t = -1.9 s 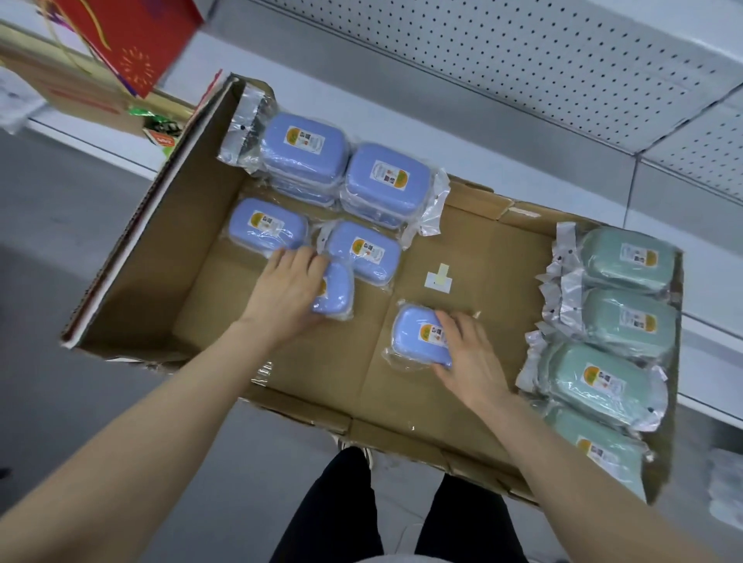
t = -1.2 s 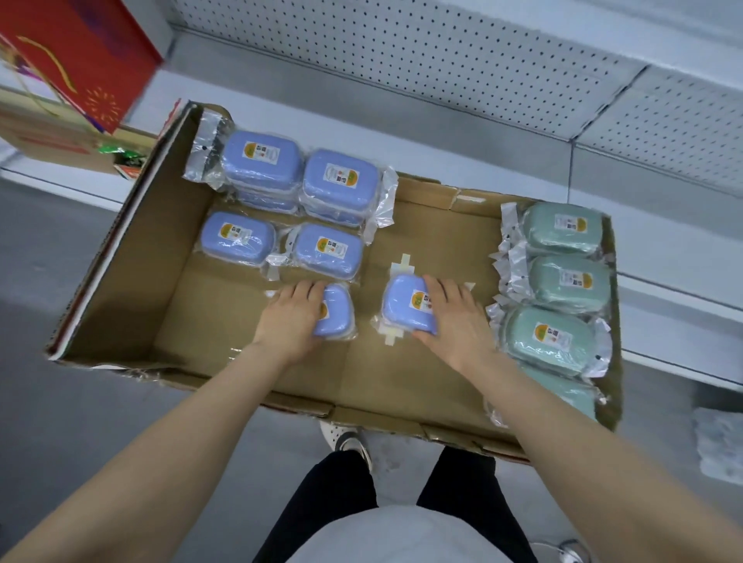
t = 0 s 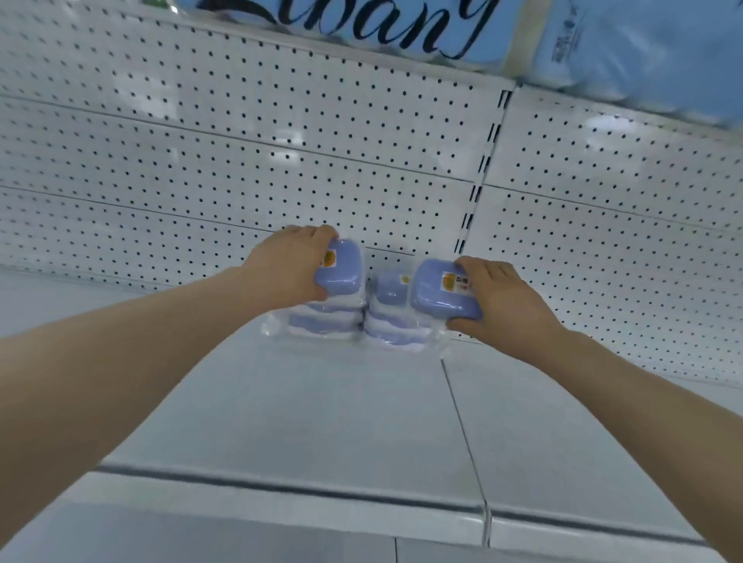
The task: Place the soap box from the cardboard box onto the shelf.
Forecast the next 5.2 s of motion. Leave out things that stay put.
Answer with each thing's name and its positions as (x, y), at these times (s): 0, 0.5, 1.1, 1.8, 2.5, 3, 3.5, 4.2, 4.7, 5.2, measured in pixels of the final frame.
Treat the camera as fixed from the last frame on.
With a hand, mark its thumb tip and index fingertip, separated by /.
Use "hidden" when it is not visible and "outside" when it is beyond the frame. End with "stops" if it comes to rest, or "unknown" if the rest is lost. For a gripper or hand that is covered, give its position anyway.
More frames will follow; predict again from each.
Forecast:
blue soap box: (331, 268) (348, 259) (346, 258) (341, 253) stops
blue soap box: (448, 289) (405, 264) (400, 262) (415, 265) stops
left hand: (320, 286)/(330, 239) (333, 275)/(354, 250) (340, 272)/(355, 242) (283, 333)/(292, 293) outside outside outside outside outside outside
right hand: (449, 321)/(457, 263) (417, 283)/(414, 256) (406, 282)/(414, 257) (383, 326)/(394, 282) outside outside outside outside outside outside

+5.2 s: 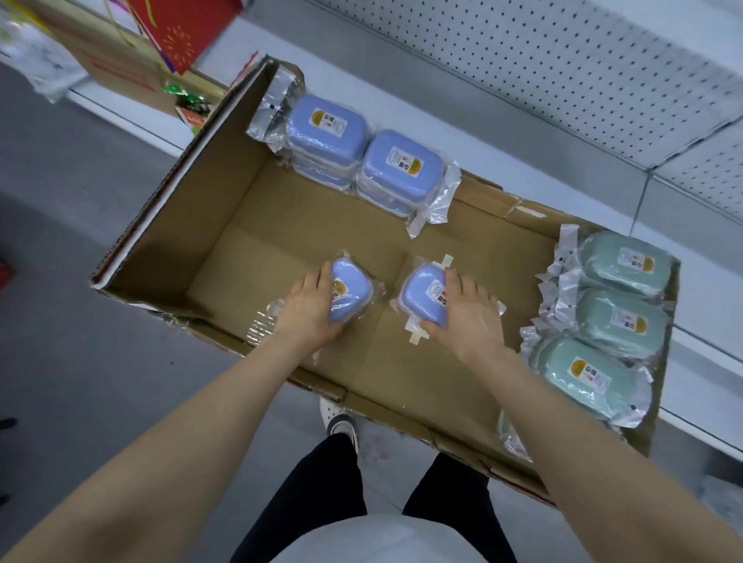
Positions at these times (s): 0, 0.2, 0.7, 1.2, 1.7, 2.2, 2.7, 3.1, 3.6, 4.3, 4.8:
blue soap box: (340, 291) (371, 279) (675, 50) outside outside outside outside stops
blue soap box: (433, 295) (472, 280) outside outside outside outside outside stops
blue soap box: (326, 128) (326, 128) (326, 128) (326, 128) (326, 128) (326, 128) (326, 128) (326, 128) (334, 128) (367, 134) (578, 148)
blue soap box: (403, 166) (403, 166) (403, 166) (403, 166) (403, 166) (403, 166) (403, 166) (403, 166) (396, 169) (480, 175) (708, 212)
left hand: (343, 318)/(325, 260) (369, 311)/(363, 243) (654, 121)/outside outside outside outside outside (375, 137)/(376, 110) (311, 171)/(331, 115) (357, 179)/(366, 109) (544, 202)/(594, 97)
right hand: (422, 320)/(451, 271) (454, 305)/(493, 249) outside outside outside outside outside (495, 217)/(506, 168) (397, 189)/(412, 127) (470, 202)/(512, 137) (704, 270)/outside

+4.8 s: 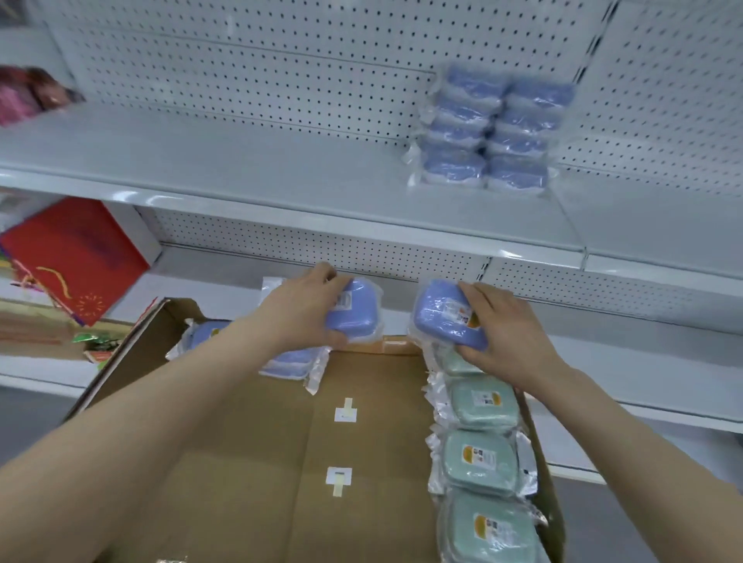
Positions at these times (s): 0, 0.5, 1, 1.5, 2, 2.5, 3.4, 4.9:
blue soap box: (345, 308) (458, 189) (469, 141) (467, 146) (468, 141) (469, 142) (465, 149) (465, 149)
blue soap box: (450, 315) (564, 222) (547, 161) (518, 152) (517, 147) (522, 147) (524, 153) (524, 153)
blue soap box: (214, 335) (214, 335) (214, 335) (214, 335) (214, 335) (214, 335) (214, 335) (259, 343)
blue soap box: (290, 354) (290, 354) (290, 354) (290, 354) (290, 354) (290, 354) (290, 354) (357, 348)
left hand: (349, 339)/(352, 280) (461, 222)/(463, 161) (466, 163)/(470, 117) (458, 164)/(466, 140) (468, 165)/(473, 134) (458, 175)/(468, 136) (248, 322)/(249, 293) (275, 373)/(267, 316)
right hand: (458, 347)/(464, 291) (574, 255)/(579, 196) (552, 186)/(556, 137) (537, 171)/(523, 140) (516, 166)/(521, 144) (525, 168)/(526, 133) (354, 356)/(352, 323) (350, 373)/(370, 324)

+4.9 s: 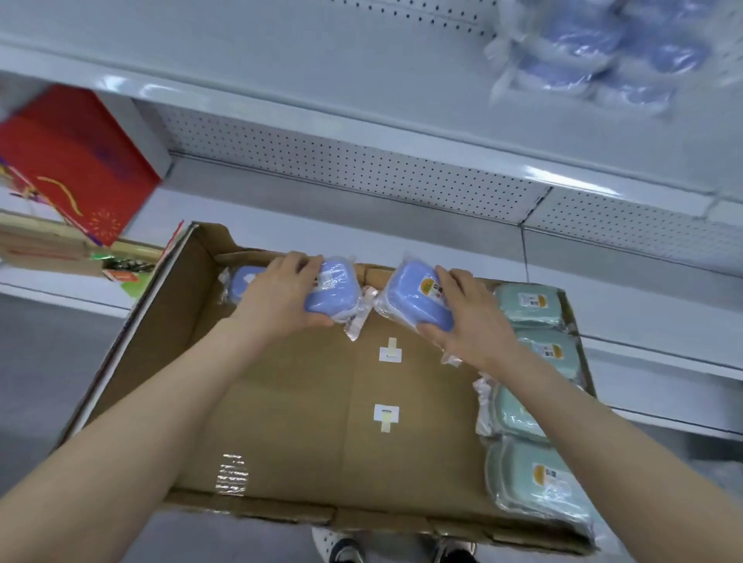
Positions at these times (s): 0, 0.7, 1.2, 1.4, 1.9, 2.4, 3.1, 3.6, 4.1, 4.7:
blue soap box: (322, 288) (574, 95) outside outside outside (604, 1) stops
blue soap box: (423, 295) (724, 122) outside (682, 13) (685, 3) (702, 10) stops
blue soap box: (247, 283) (247, 283) (247, 283) (247, 283) (247, 283) (247, 283) (247, 283) (262, 283) (273, 299) (328, 308)
blue soap box: hidden (331, 295) (331, 295) (331, 295) (331, 295) (331, 295) (331, 295) (322, 291) (346, 331) (427, 309)
left hand: (334, 319)/(321, 253) (561, 144)/(576, 49) (629, 11)/outside (588, 36)/outside (610, 9)/outside (598, 28)/outside (284, 274)/(286, 244) (253, 315)/(255, 283) (280, 314)/(277, 275) (341, 335)/(333, 283)
right hand: (418, 324)/(440, 269) (720, 169)/outside (723, 31)/outside (692, 46)/(690, 3) (703, 24)/outside (711, 25)/outside (403, 320)/(398, 284) (324, 307)/(327, 268) (354, 352)/(351, 306) (429, 333)/(436, 283)

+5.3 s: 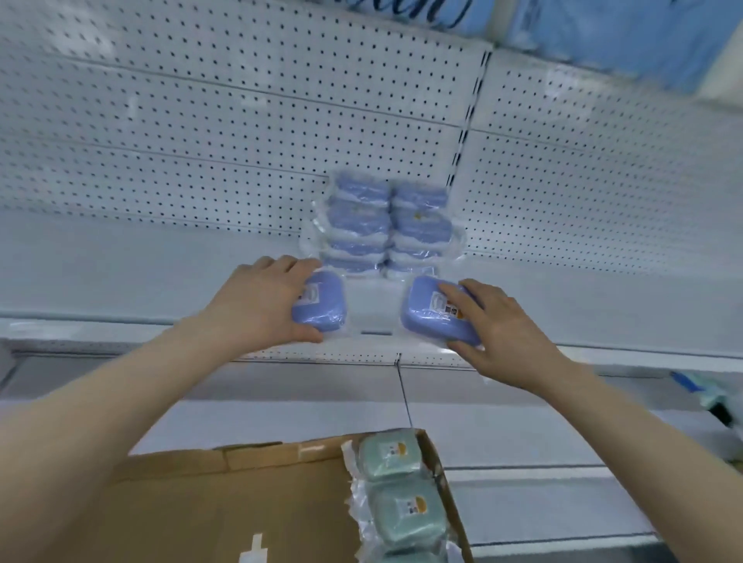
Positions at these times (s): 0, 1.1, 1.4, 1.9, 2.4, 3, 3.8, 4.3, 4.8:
blue soap box: (312, 301) (372, 196) stops
blue soap box: (442, 310) (422, 199) stops
green soap box: outside outside outside outside outside outside outside (298, 547) (293, 557)
left hand: (324, 338)/(320, 263) (380, 210)/(382, 191) (380, 213)/(381, 191) (379, 233)/(384, 202) (399, 358)/(392, 325) outside outside outside outside
right hand: (453, 343)/(446, 289) (430, 207)/(423, 190) (425, 213)/(421, 197) (441, 214)/(436, 190) (488, 368)/(480, 334) outside/(430, 557) outside/(324, 545) outside/(309, 516) outside/(299, 520)

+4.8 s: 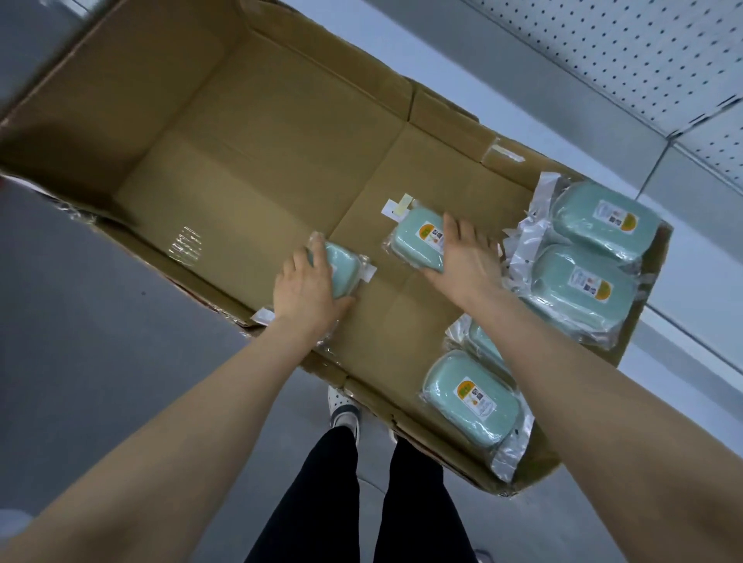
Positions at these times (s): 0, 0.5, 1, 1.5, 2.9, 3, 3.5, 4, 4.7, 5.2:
green soap box: (327, 272) (398, 208) outside outside outside outside outside hidden hidden hidden
green soap box: (427, 238) (575, 203) hidden outside outside outside outside hidden hidden hidden
green soap box: (471, 398) (471, 398) (471, 398) (471, 398) (471, 398) (471, 398) (471, 398) (484, 403) (361, 290) (356, 288)
green soap box: (490, 342) (490, 342) (490, 342) (490, 342) (490, 342) (490, 342) (490, 342) (504, 331) (451, 309) (438, 315)
left hand: (354, 299)/(313, 234) (403, 251)/(383, 164) unknown
right hand: (421, 267)/(451, 212) (538, 245)/(616, 158) unknown

